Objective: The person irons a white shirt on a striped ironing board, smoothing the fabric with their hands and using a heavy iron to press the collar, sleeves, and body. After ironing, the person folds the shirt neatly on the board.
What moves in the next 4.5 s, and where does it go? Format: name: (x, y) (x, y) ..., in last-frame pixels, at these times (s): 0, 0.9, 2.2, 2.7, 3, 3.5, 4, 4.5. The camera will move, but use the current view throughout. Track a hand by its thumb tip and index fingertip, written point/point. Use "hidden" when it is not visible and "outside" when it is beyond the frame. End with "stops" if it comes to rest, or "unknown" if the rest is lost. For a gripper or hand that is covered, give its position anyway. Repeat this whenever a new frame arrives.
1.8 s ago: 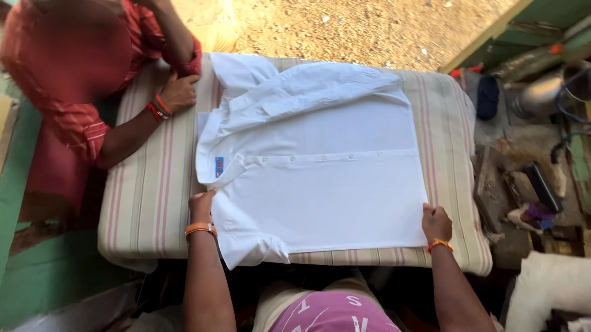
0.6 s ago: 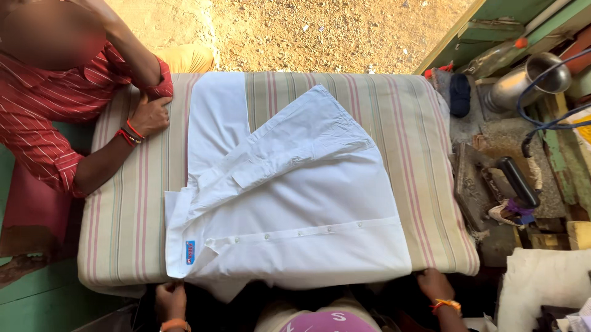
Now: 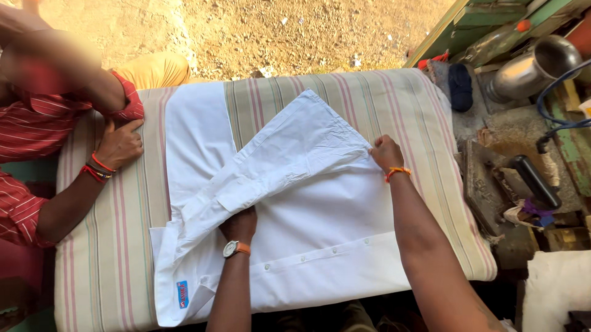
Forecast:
white shirt: (277, 217) (280, 215) (269, 215) (286, 208) (276, 214) (271, 215) (276, 218) (281, 219)
left hand: (249, 200)/(240, 192) (225, 204)/(213, 194) (214, 276)/(196, 262) (220, 270)/(201, 266) (211, 275)/(190, 274) (205, 285)/(173, 278) (206, 288)/(174, 271) (205, 288)/(201, 274)
right hand: (371, 150)/(377, 147) (385, 144)/(389, 145) (199, 244)/(207, 243) (226, 296)/(220, 292) (234, 277)/(236, 276) (322, 120)/(328, 112) (405, 187)/(413, 190) (405, 234)/(413, 237)

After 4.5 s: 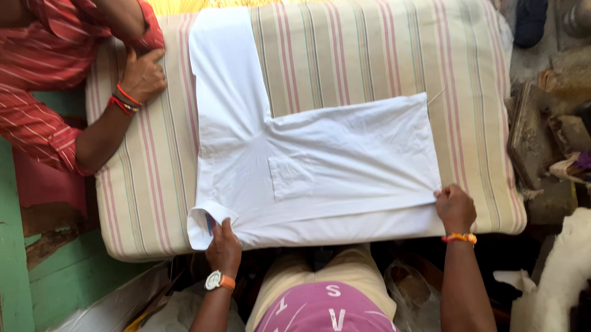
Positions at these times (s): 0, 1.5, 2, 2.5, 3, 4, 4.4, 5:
white shirt: (305, 171) (313, 170) (309, 168) (311, 176) (304, 176) (289, 164) (284, 162) (287, 156)
left hand: (231, 232)/(226, 219) (276, 117)/(279, 117) (264, 124)/(264, 118) (211, 174)/(215, 180) (232, 180)/(231, 165) (241, 215)/(223, 208) (240, 217)/(216, 204) (204, 221)/(194, 220)
right hand: (434, 192)/(442, 196) (324, 139)/(319, 137) (278, 162)/(271, 134) (270, 156)/(278, 124) (268, 157)/(277, 125) (240, 207)/(218, 182) (233, 200)/(212, 195) (241, 199)/(219, 196)

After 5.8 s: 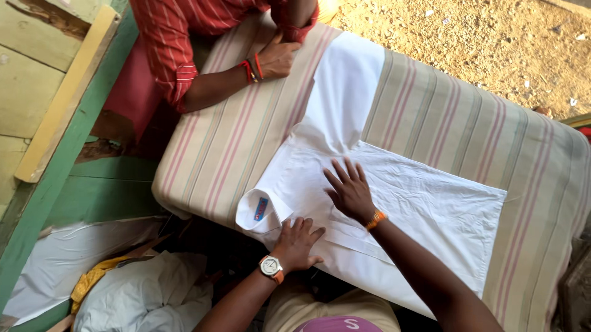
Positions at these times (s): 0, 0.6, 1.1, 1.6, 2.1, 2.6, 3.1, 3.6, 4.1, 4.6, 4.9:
white shirt: (365, 203) (362, 206) (372, 207) (372, 201) (381, 205) (367, 210) (367, 210) (363, 212) (364, 206) (370, 201) (370, 201)
left hand: (321, 260)/(322, 226) (368, 176)/(372, 156) (381, 180)/(378, 152) (374, 232)/(378, 203) (340, 229)/(344, 213) (262, 227)/(265, 210) (260, 227)/(263, 234) (278, 218)/(279, 207) (271, 224)/(276, 213) (346, 221)/(342, 210) (388, 235)/(381, 202)
right hand: (326, 191)/(324, 169) (365, 185)/(375, 166) (463, 202)/(484, 185) (440, 235)/(466, 218) (425, 272)/(425, 263) (460, 288)/(460, 281) (472, 298)/(472, 290) (487, 299)/(486, 294) (463, 280)/(471, 293) (437, 231)/(446, 224) (437, 252)/(462, 232)

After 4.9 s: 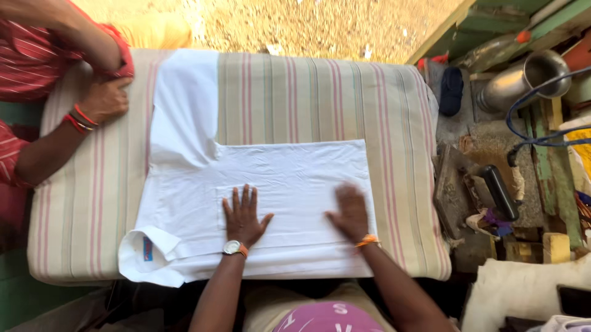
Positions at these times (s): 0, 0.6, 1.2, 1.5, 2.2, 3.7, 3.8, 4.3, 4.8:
dark blue cloth pad: (451, 90) (451, 90) (452, 89) (381, 92) (165, 181) (266, 186) (225, 189) (207, 171) (233, 131)
left hand: (272, 216)/(253, 189) (308, 181)/(294, 160) (312, 178)/(295, 156) (306, 171)/(285, 152) (231, 249)/(195, 231) (258, 250)/(243, 217) (262, 261)/(248, 225) (268, 241)/(252, 218) (256, 225)/(247, 212)
right hand: (325, 213)/(336, 186) (358, 161)/(366, 140) (435, 84)/(440, 72) (373, 102)/(369, 92) (177, 195)/(157, 196) (274, 193)/(254, 184) (243, 201)/(223, 195) (221, 175)/(201, 172) (248, 136)/(230, 125)

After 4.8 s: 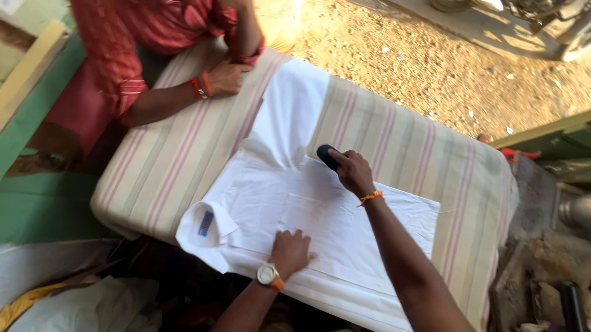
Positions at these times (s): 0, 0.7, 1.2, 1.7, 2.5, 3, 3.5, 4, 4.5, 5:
white shirt: (309, 212) (309, 212) (309, 212) (309, 212) (309, 212) (309, 212) (309, 212) (301, 201) (305, 203) (308, 204)
dark blue cloth pad: (330, 158) (434, 219) (335, 226) (393, 209) (549, 190) (529, 191) stops
heavy metal iron: (536, 300) (536, 300) (536, 300) (536, 300) (536, 300) (589, 299) (499, 284) (323, 223) (273, 167) (273, 146)
left hand: (316, 254)/(309, 237) (328, 197)/(326, 175) (309, 242)/(308, 212) (329, 223)/(327, 199) (343, 214)/(342, 189) (339, 214)/(339, 190) (348, 208)/(343, 183) (228, 168)/(227, 162) (249, 159)/(251, 153) (247, 153)/(243, 156)
right hand: (342, 169)/(331, 152) (430, 232)/(433, 212) (337, 245)/(338, 226) (392, 227)/(400, 209) (538, 198)/(548, 196) (552, 289)/(570, 274) (491, 276)/(492, 271) (334, 217)/(351, 210) (308, 194)/(322, 179) (312, 176)/(325, 161)

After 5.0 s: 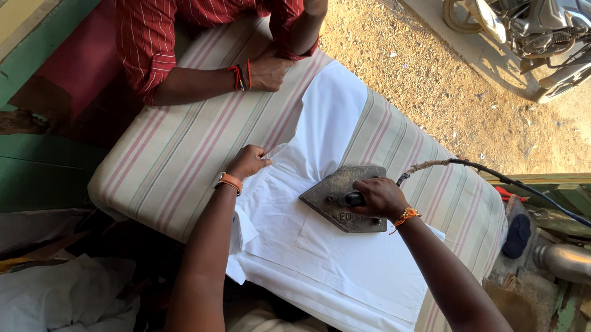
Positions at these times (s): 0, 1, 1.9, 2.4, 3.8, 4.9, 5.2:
white shirt: (323, 226) (324, 233) (324, 233) (324, 224) (334, 217) stops
heavy metal iron: (346, 198) (339, 213) (313, 235) (307, 224) (293, 196) (282, 197) (280, 195)
left hand: (270, 162)/(264, 164) (302, 307)/(297, 274) (238, 168)/(237, 167) (266, 164)/(260, 167) (227, 188)/(222, 191) (164, 196)/(130, 192) (153, 216)/(156, 224)
right hand: (346, 209)/(362, 196) (336, 217)/(356, 209) (309, 230)/(329, 227) (296, 216)/(313, 211) (280, 197)/(289, 171) (264, 196)/(276, 175) (265, 195)/(275, 168)

